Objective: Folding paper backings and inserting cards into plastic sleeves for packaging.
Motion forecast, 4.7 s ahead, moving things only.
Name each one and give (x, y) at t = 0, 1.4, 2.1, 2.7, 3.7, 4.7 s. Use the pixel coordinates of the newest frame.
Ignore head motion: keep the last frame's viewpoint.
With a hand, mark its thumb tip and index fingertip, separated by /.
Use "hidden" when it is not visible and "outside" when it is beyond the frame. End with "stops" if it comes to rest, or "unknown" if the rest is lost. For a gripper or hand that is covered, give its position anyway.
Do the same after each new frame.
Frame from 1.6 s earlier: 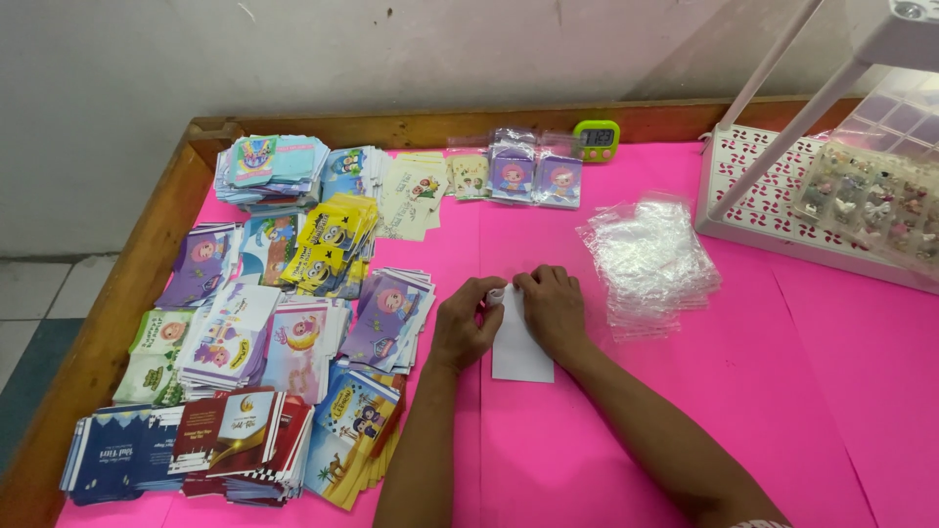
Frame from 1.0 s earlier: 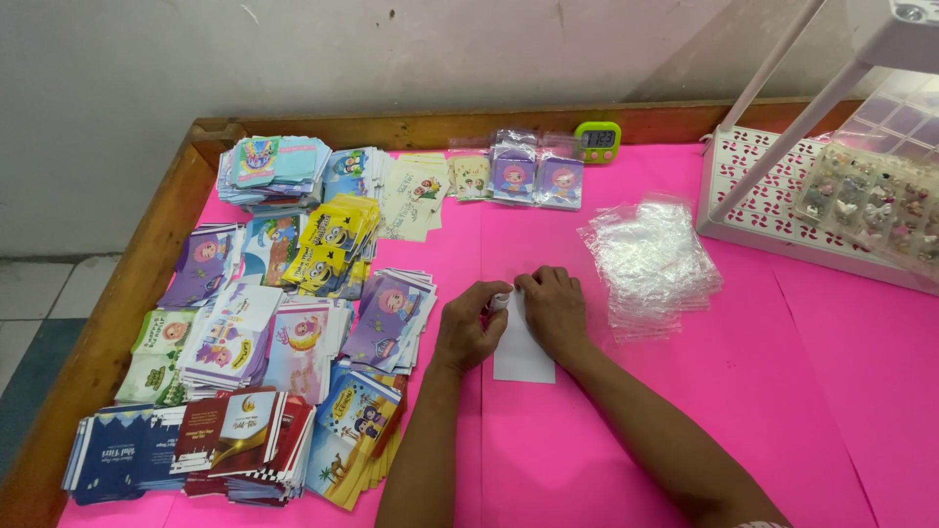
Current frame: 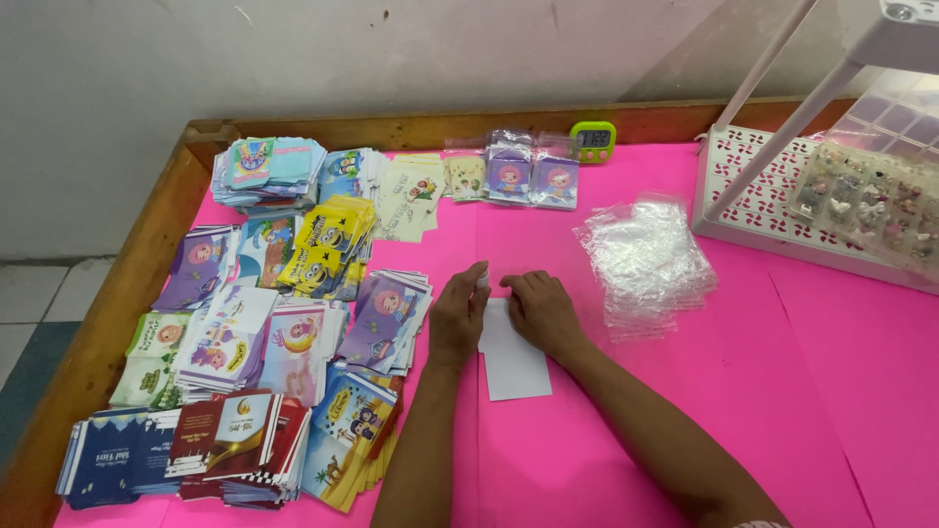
small purple glue stick: (483, 282) (507, 281) (527, 289) (532, 289) (468, 269) (450, 272)
left hand: (486, 287)/(483, 264) (506, 291)/(506, 269) (523, 290)/(527, 267) (532, 289)/(534, 267) (466, 288)/(459, 251) (454, 300)/(425, 265)
right hand: (515, 296)/(503, 285) (509, 315)/(509, 269) (510, 312)/(524, 270) (516, 313)/(527, 273) (512, 305)/(522, 275) (516, 298)/(519, 282)

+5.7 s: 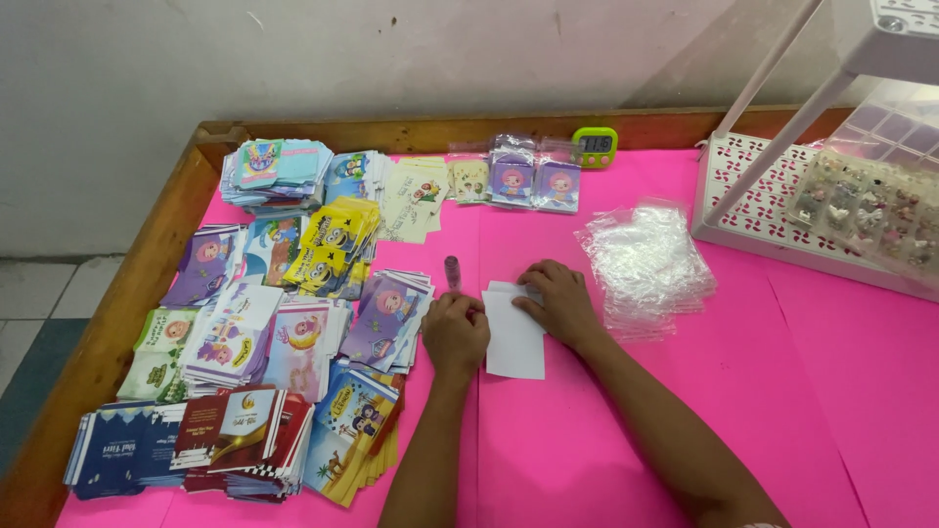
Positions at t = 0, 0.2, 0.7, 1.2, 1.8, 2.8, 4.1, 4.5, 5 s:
purple cartoon paper envelope with white inside: (514, 331) (514, 332) (519, 335) (525, 334) (520, 337) (534, 335) (522, 335) (514, 335) (514, 335)
left hand: (471, 314)/(481, 312) (476, 309)/(480, 310) (485, 314)/(484, 313) (494, 308)/(487, 310) (486, 313)/(482, 317) (510, 313)/(498, 307) (500, 309)/(494, 313) (492, 310)/(492, 306) (492, 308)/(495, 307)

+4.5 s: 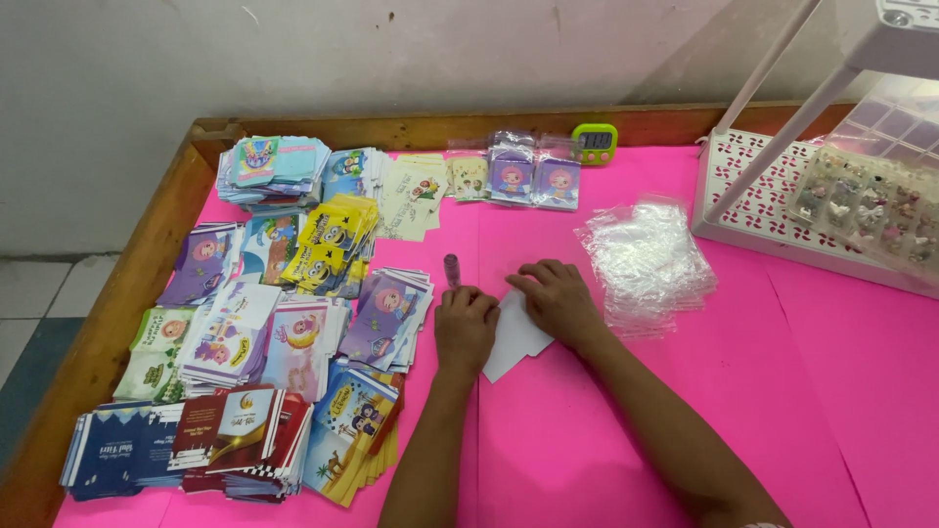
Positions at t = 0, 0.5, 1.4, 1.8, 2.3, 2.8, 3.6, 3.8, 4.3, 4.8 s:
purple cartoon paper envelope with white inside: (515, 333) (515, 333) (517, 336) (516, 336) (512, 339) (512, 339) (522, 333) (529, 333) (543, 348) (556, 352)
left hand: (493, 308)/(493, 304) (493, 306)/(496, 304) (493, 312)/(499, 317) (485, 317)/(495, 320) (482, 318)/(490, 316) (484, 317)/(491, 312) (494, 315)/(506, 310) (513, 320)/(513, 313) (516, 329)/(518, 326) (510, 321)/(522, 319)
right hand: (531, 292)/(514, 277) (517, 292)/(515, 293) (522, 303)/(518, 305) (529, 314)/(512, 306) (531, 326)/(503, 308) (530, 331)/(496, 308) (546, 321)/(535, 281) (558, 304)/(534, 280) (550, 299)/(538, 275) (544, 314)/(533, 277)

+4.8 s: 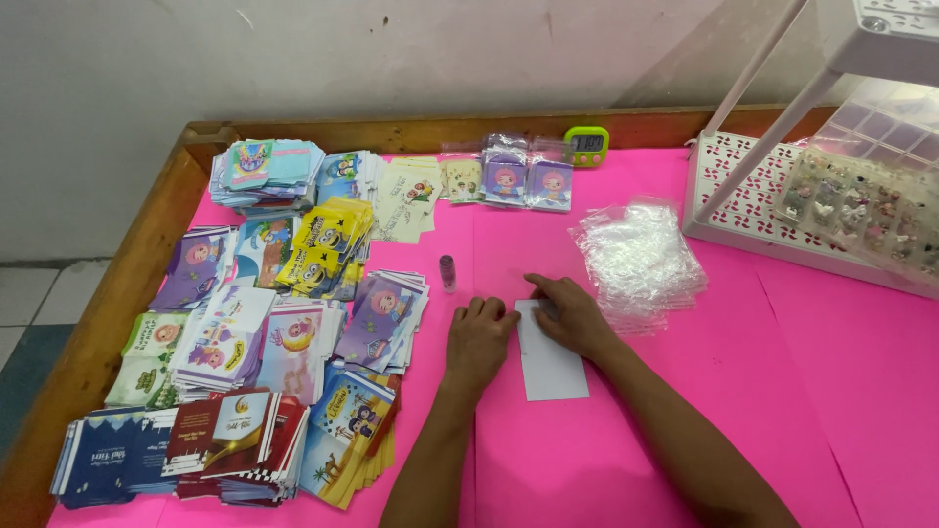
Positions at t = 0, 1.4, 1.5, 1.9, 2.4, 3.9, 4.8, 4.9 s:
left hand: (504, 320)/(516, 318) (514, 317)/(523, 319) (515, 317)/(524, 318) (513, 317)/(523, 316) (509, 322)/(519, 318) (518, 345)/(521, 317) (524, 365)/(534, 340) (527, 360)/(534, 347)
right hand: (537, 313)/(526, 276) (553, 316)/(549, 320) (552, 317)/(543, 315) (547, 323)/(533, 313) (566, 323)/(542, 310) (550, 395)/(562, 306) (544, 374)/(561, 307) (543, 372)/(561, 308)

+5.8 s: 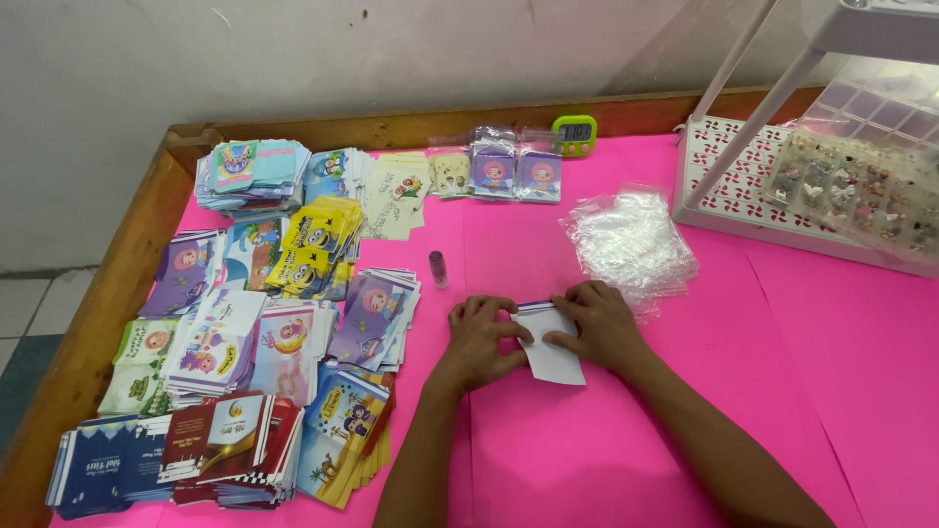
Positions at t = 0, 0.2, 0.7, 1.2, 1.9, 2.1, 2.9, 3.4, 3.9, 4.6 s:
purple cartoon paper envelope with white inside: (549, 343) (544, 326) (537, 314) (541, 317) (539, 319) (536, 320) (533, 317) (533, 320) (532, 320) (540, 318)
left hand: (524, 356)/(527, 343) (518, 342)/(515, 341) (508, 331)/(502, 333) (536, 332)/(527, 299) (529, 332)/(525, 304) (529, 333)/(514, 297) (541, 331)/(511, 299) (522, 332)/(510, 293) (516, 318)/(509, 296) (531, 324)/(511, 294)
right hand: (546, 333)/(554, 300) (553, 324)/(554, 302) (571, 315)/(564, 315) (557, 319)/(563, 305) (543, 325)/(545, 314) (543, 324)/(546, 309) (544, 326)/(547, 311) (544, 326)/(547, 310) (542, 328)/(547, 311) (542, 335)/(547, 304)

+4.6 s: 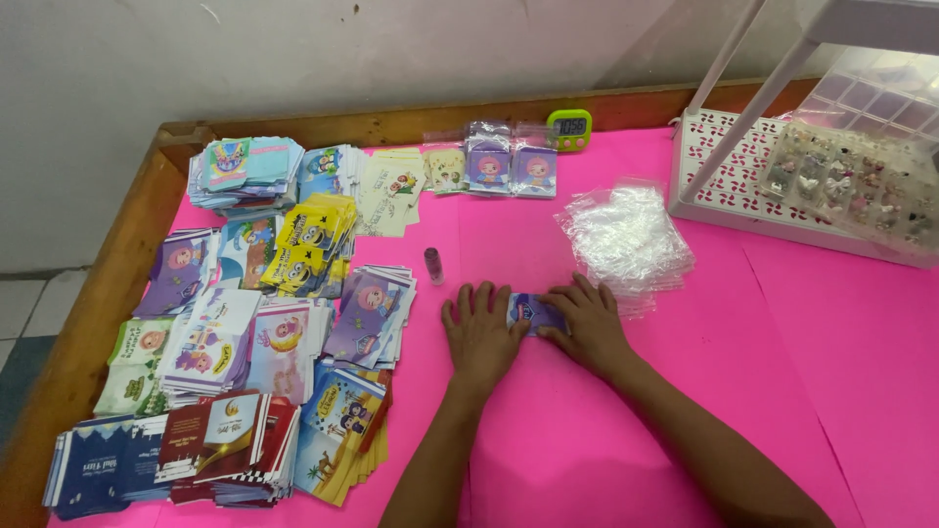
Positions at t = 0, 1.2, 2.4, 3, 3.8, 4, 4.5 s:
purple cartoon paper envelope with white inside: (536, 314) (536, 309) (520, 309) (518, 316) (520, 319) (518, 318) (518, 330)
clear plastic sleeve: hidden hidden (588, 273) (542, 294) (536, 332) (541, 331) (562, 315)
left hand: (527, 320)/(507, 290) (514, 308)/(508, 305) (507, 311)/(508, 278) (514, 306)/(518, 316) (523, 311)/(522, 315) (521, 306)/(521, 311) (522, 330)/(520, 329)
right hand: (538, 331)/(543, 301) (559, 341)/(548, 277) (572, 318)/(582, 313) (546, 323)/(540, 322) (549, 323)/(555, 281) (562, 308)/(560, 299) (613, 292)/(596, 270)

